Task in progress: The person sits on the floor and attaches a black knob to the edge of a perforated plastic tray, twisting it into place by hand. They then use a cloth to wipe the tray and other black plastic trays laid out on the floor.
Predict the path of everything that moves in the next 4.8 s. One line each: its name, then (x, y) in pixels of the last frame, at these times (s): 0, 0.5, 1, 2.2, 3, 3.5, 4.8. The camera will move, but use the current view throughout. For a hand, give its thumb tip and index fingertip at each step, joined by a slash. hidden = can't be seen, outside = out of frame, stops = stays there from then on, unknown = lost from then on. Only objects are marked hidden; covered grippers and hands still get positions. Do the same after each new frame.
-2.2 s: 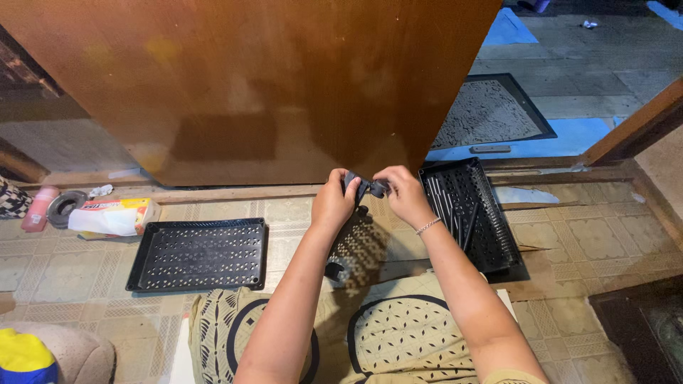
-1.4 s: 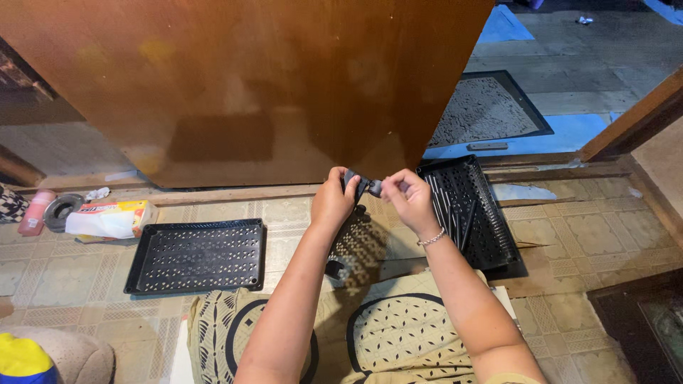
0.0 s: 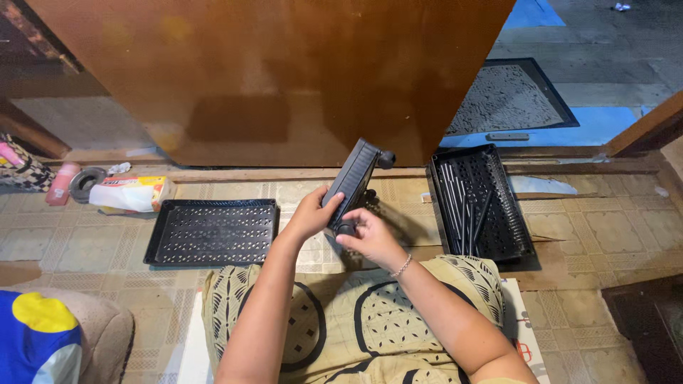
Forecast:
black perforated plastic tray: (350, 192) (352, 179) (357, 178) (353, 177) (353, 177) (358, 178) (346, 174)
black caster wheel knob: (385, 159) (384, 145) (388, 144) (383, 142) (382, 142) (391, 147) (376, 139)
black caster wheel knob: (346, 228) (361, 217) (367, 214) (361, 217) (362, 218) (368, 220) (355, 216)
left hand: (340, 197)/(338, 199) (346, 191)/(346, 194) (350, 187)/(350, 188) (345, 187)/(346, 187) (345, 188)/(346, 188) (349, 188)/(351, 189) (338, 184)/(341, 186)
right hand: (340, 238)/(343, 221) (364, 212)/(360, 211) (360, 225)/(374, 211) (381, 201)/(373, 204) (357, 213)/(355, 213) (362, 224)/(363, 213) (349, 228)/(352, 226)

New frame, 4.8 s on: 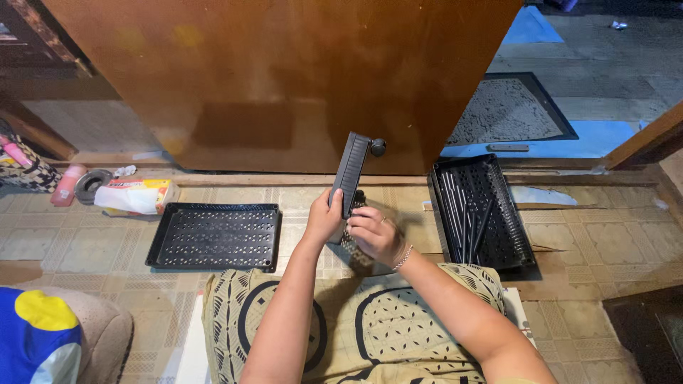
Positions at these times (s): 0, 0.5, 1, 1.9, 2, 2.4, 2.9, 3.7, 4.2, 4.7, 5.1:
black perforated plastic tray: (348, 181) (344, 181) (350, 181) (347, 180) (347, 182) (351, 182) (320, 182) (327, 189) (337, 193) (339, 192) (348, 191)
black caster wheel knob: (378, 147) (373, 146) (381, 149) (376, 147) (378, 147) (384, 150) (332, 130) (348, 144) (366, 157) (366, 156) (381, 159)
black caster wheel knob: (356, 222) (352, 227) (356, 224) (352, 225) (354, 218) (354, 218) (370, 226) (449, 209) (459, 217) (436, 200) (377, 202)
black caster wheel knob: (360, 196) (357, 196) (361, 197) (359, 196) (360, 196) (364, 198) (345, 187) (359, 192) (366, 197) (365, 197) hidden
left hand: (340, 191)/(342, 193) (336, 192)/(338, 194) (340, 192)/(342, 194) (337, 190)/(340, 189) (336, 189)/(340, 190) (340, 187)/(344, 190) (302, 176)/(308, 179) (303, 194)/(312, 194) (315, 203)/(322, 203) (317, 202)/(318, 198) (336, 205)/(343, 198)
right hand: (350, 234)/(354, 231) (349, 219)/(348, 223) (355, 229)/(351, 226) (344, 213)/(346, 222) (344, 218)/(348, 220) (347, 222)/(352, 210) (370, 231)/(372, 222) (436, 195)/(442, 195) (445, 209)/(451, 201) (417, 203)/(424, 189) (369, 216)/(369, 197)

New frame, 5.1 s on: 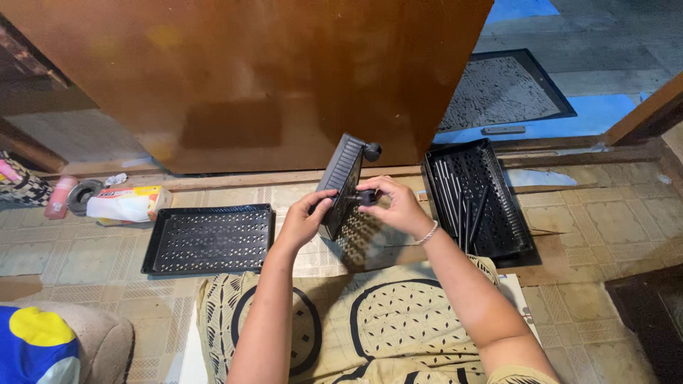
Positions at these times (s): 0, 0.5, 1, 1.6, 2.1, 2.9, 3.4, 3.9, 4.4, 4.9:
black perforated plastic tray: (339, 186) (347, 187) (346, 185) (334, 189) (335, 194) (330, 214) (317, 211) (334, 216) (349, 215) (359, 200)
black caster wheel knob: (371, 151) (384, 160) (380, 156) (364, 154) (366, 162) (353, 178) (374, 196) hidden hidden hidden
black caster wheel knob: (366, 197) (352, 200) (354, 198) (416, 212) (475, 224) stops
black caster wheel knob: hidden hidden hidden (362, 192) (361, 191) (358, 190) (357, 190) (387, 180) (412, 179) (432, 160)
left hand: (329, 201)/(335, 193) (338, 208)/(340, 201) (336, 205)/(337, 198) (323, 207)/(319, 200) (327, 225)/(312, 207) (335, 158)/(326, 173) (302, 152)/(298, 166) (309, 167)/(309, 182) (317, 191)/(318, 204) (314, 223)/(310, 230)
right hand: (363, 210)/(361, 191) (349, 212)/(348, 192) (348, 201)/(345, 197) (444, 199)/(458, 207) (356, 164)/(361, 153) (342, 178)/(351, 174) (365, 196)/(366, 191) (437, 196)/(442, 199) (428, 174)/(439, 168) (419, 150)/(423, 146)

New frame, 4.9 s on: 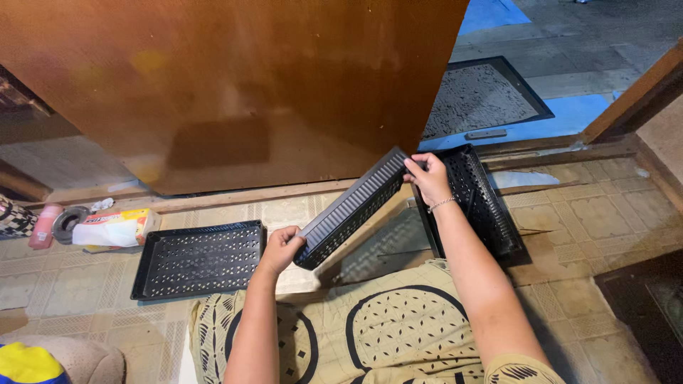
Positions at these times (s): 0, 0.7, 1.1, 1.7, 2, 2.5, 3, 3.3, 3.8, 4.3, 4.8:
black perforated plastic tray: (350, 211) (348, 213) (350, 212) (346, 213) (350, 212) (349, 212) (348, 214) (348, 215) (328, 208) (338, 212) (340, 214)
black caster wheel knob: (418, 167) (364, 194) (356, 197) (356, 197) (354, 195) (349, 196) (348, 196) (350, 199) (353, 202) (357, 205) (345, 203)
left hand: (306, 237)/(303, 244) (342, 180)/(338, 194) (339, 180)/(336, 195) (344, 178)/(335, 196) (340, 175)/(329, 194) (337, 175)/(327, 194) (337, 175)/(326, 194) (337, 175)/(326, 193) (302, 165)/(293, 187) (323, 176)/(312, 196) (329, 178)/(322, 180)
right hand: (405, 158)/(409, 155) (351, 199)/(360, 189) (347, 209)/(359, 195) (354, 205)/(362, 198) (350, 193)/(356, 194) (348, 205)/(357, 200) (346, 206)/(357, 197) (345, 201)/(354, 195) (365, 216)/(367, 215) (345, 214)/(355, 203) (337, 207)/(349, 204)

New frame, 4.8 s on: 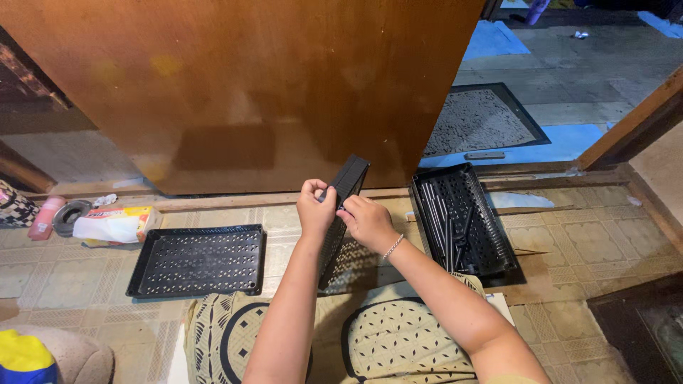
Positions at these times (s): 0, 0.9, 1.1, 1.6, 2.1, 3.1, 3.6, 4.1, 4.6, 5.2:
black caster wheel knob: (346, 211) (359, 212) (363, 210) (358, 209) (358, 215) (361, 219) (401, 206) (376, 211) (370, 208) (371, 209)
left hand: (331, 187)/(324, 187) (332, 181)/(330, 179) (330, 182)/(329, 180) (332, 183)/(330, 182) (338, 188)/(340, 186) (345, 188)/(344, 184) (306, 180)/(309, 178) (318, 184)/(323, 182) (320, 184)/(325, 182) (331, 183)/(338, 182)
right hand: (338, 214)/(349, 213) (352, 221)/(357, 205) (355, 220)/(359, 205) (350, 220)/(354, 201) (346, 215)/(356, 204) (351, 215)/(358, 208) (389, 201)/(388, 198) (359, 208)/(359, 208) (368, 193)/(369, 194) (368, 195)/(357, 192)

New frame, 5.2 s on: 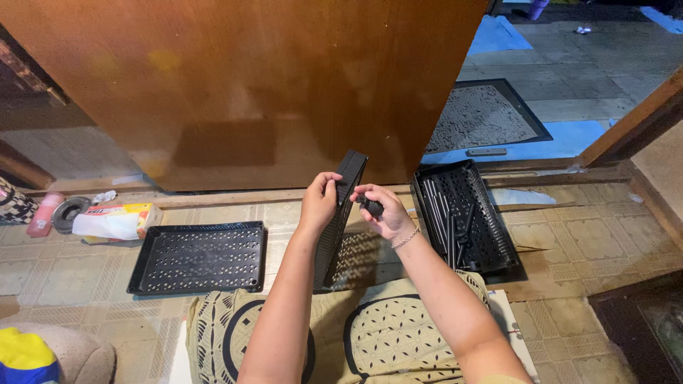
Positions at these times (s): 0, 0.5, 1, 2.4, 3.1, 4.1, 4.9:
black perforated plastic tray: (337, 220) (336, 220) (337, 225) (329, 204) (333, 201) (333, 206) (326, 229)
black caster wheel knob: (372, 206) (373, 204) (353, 215) hidden hidden (366, 210) (384, 214)
left hand: (332, 180)/(339, 179) (334, 181)/(341, 181) (326, 176)/(344, 204) (319, 182)/(310, 189) (326, 187)/(317, 197) (339, 199)/(321, 178) (382, 248)/(368, 228)
right hand: (370, 192)/(359, 189) (381, 179)/(359, 200) (347, 196)/(344, 205) (331, 256)/(341, 249) (332, 257)/(336, 249) (356, 219)/(360, 205) (373, 221)/(377, 207)

